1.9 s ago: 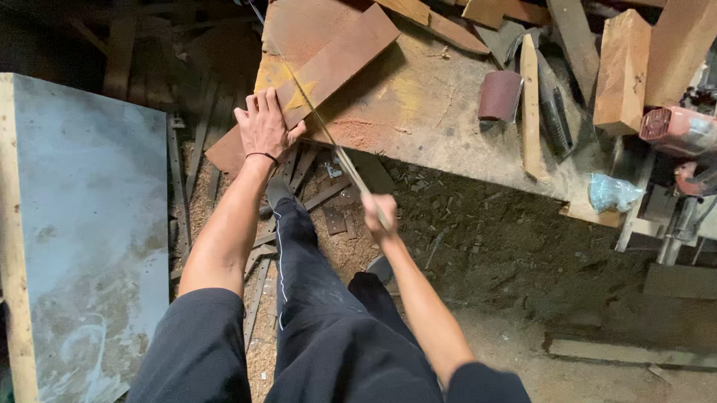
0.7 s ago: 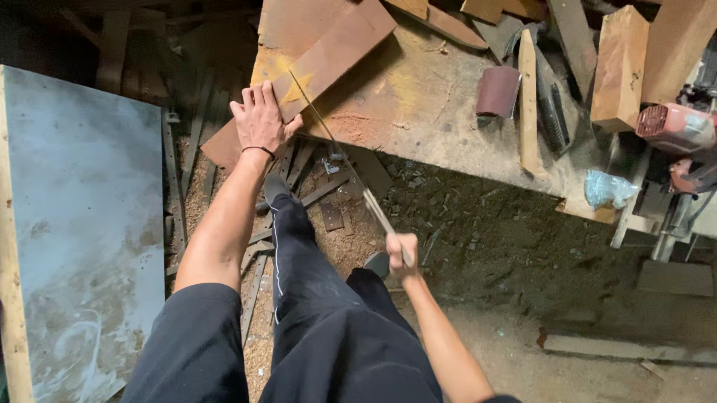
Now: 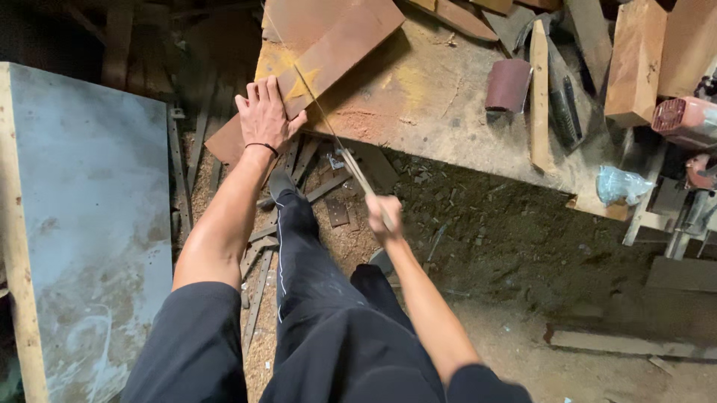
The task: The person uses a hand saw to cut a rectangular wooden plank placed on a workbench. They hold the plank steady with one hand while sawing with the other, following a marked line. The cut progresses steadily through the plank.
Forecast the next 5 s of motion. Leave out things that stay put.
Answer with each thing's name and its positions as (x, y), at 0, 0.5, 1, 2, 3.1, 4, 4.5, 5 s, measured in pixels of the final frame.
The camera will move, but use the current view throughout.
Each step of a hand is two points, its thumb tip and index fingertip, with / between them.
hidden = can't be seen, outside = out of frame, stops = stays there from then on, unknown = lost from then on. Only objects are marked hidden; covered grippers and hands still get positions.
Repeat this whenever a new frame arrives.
hand saw with wooden handle: (334, 135) (337, 146) (348, 162) (356, 172) (354, 165) (307, 92) (300, 82) (300, 82)
right hand: (369, 205)/(379, 213) (375, 216)/(383, 231) (383, 236)/(393, 245) (395, 239)/(401, 250) (393, 236)/(395, 245) (353, 169)/(363, 187) (342, 158)/(354, 175) (342, 155)/(351, 177)

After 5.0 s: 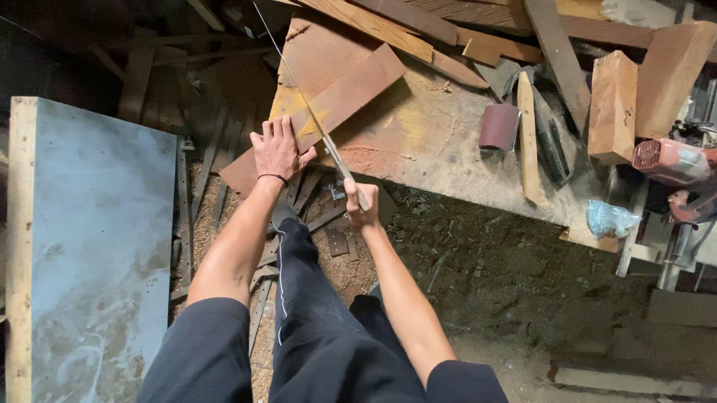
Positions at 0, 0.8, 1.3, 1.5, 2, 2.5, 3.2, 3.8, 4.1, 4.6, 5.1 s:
hand saw with wooden handle: (314, 119) (364, 195) (336, 150) (365, 199) (366, 198) (342, 157) (362, 193) (366, 202) (319, 121) (336, 149) (349, 168)
right hand: (351, 184)/(358, 205) (399, 260)/(404, 272) (371, 211)/(376, 227) (403, 260)/(409, 277) (404, 266)/(407, 277) (379, 221)/(387, 237) (398, 253)/(404, 270) (400, 265)/(402, 272) (359, 185)/(366, 205) (368, 212)/(373, 224) (387, 238)/(392, 249)

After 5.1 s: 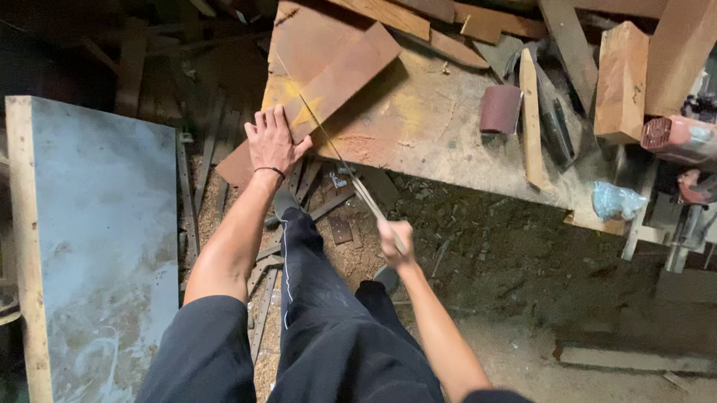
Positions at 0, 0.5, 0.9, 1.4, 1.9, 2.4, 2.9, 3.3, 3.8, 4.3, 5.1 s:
hand saw with wooden handle: (343, 161) (361, 191) (335, 150) (314, 119) (311, 113) (345, 166) (316, 122) (309, 109) (346, 165) (350, 170) (352, 171)
right hand: (383, 232)/(390, 242) (398, 255)/(406, 268) (374, 215)/(384, 230) (354, 184)/(363, 204) (350, 179)/(357, 197) (382, 234)/(390, 244) (354, 183)/(367, 201) (350, 173)/(359, 191) (385, 229)/(394, 240) (389, 233)/(398, 249) (393, 238)/(401, 250)

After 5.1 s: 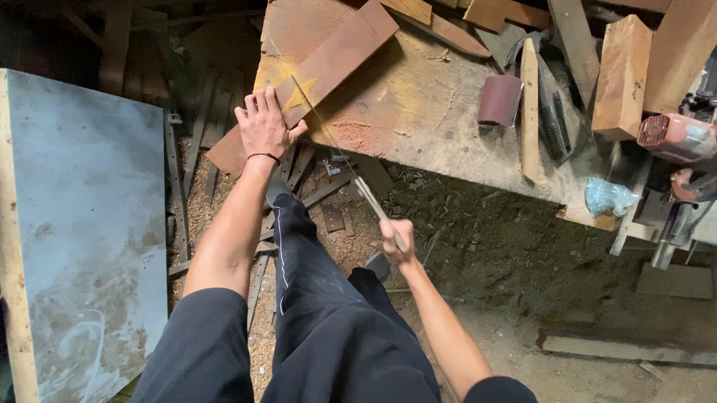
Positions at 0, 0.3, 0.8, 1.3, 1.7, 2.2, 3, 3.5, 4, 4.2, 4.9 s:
hand saw with wooden handle: (346, 160) (339, 150) (326, 133) (302, 92) (357, 178) (326, 133) (355, 175) (326, 126) (310, 106) (336, 140) (328, 131)
right hand: (386, 229)/(394, 241) (378, 216)/(388, 231) (367, 207)/(375, 214) (340, 161)/(348, 175) (394, 240)/(398, 255) (367, 202)/(374, 212) (391, 243)/(397, 255) (362, 195)/(370, 206) (350, 173)/(358, 191) (377, 213)/(385, 224) (360, 194)/(366, 207)

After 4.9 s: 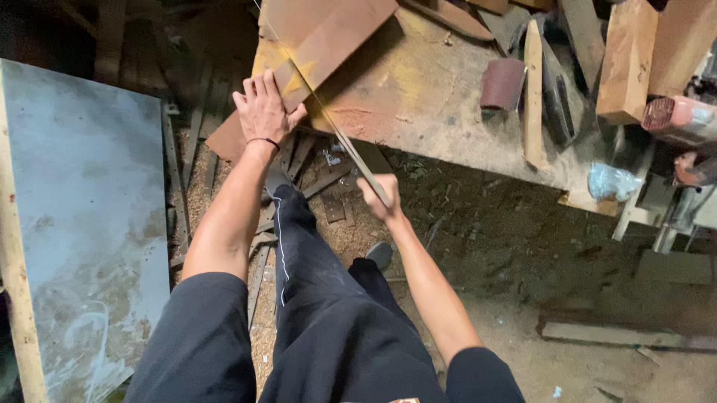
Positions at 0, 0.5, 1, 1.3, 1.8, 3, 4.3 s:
hand saw with wooden handle: (328, 118) (316, 97) (333, 122) (350, 144) (316, 93) (306, 79) (314, 97)
right hand: (362, 182)/(367, 195) (349, 162)/(352, 177) (363, 187)/(364, 197) (383, 208)/(383, 212) (352, 159)/(354, 172) (337, 144)/(341, 160) (347, 162)/(351, 179)

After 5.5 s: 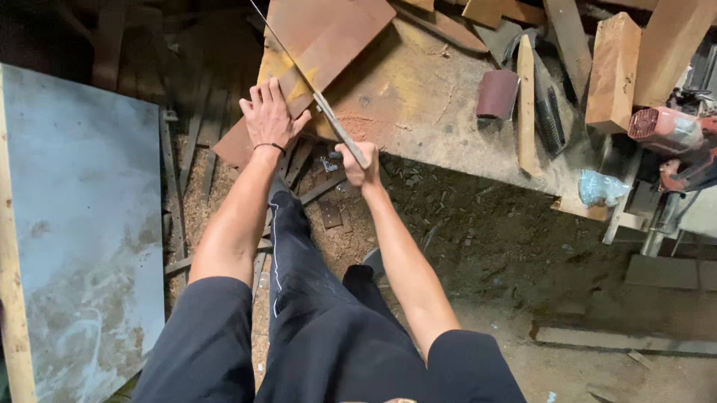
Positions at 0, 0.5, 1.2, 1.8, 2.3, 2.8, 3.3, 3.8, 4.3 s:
hand saw with wooden handle: (306, 81) (378, 124) (361, 100) (361, 94) (370, 104) (372, 100) (381, 100) (423, 96) (406, 96)
reddish-brown rectangular wooden plank: (306, 79) (308, 82) (296, 69) (296, 72) (316, 94) (313, 84) (319, 92) (321, 89) (318, 82)
left hand: (308, 115)/(274, 80) (312, 126)/(274, 84) (286, 102)/(274, 79) (292, 96)/(278, 74) (312, 132)/(278, 96) (303, 118)/(276, 85) (309, 118)/(297, 93) (311, 113)/(297, 92) (310, 99)/(288, 85)
right hand: (340, 145)/(341, 159) (397, 198)/(406, 215) (383, 172)/(388, 188) (384, 167)/(390, 183) (392, 174)/(400, 191) (390, 172)/(400, 190) (394, 170)/(409, 188) (419, 167)/(429, 187) (406, 166)/(420, 186)

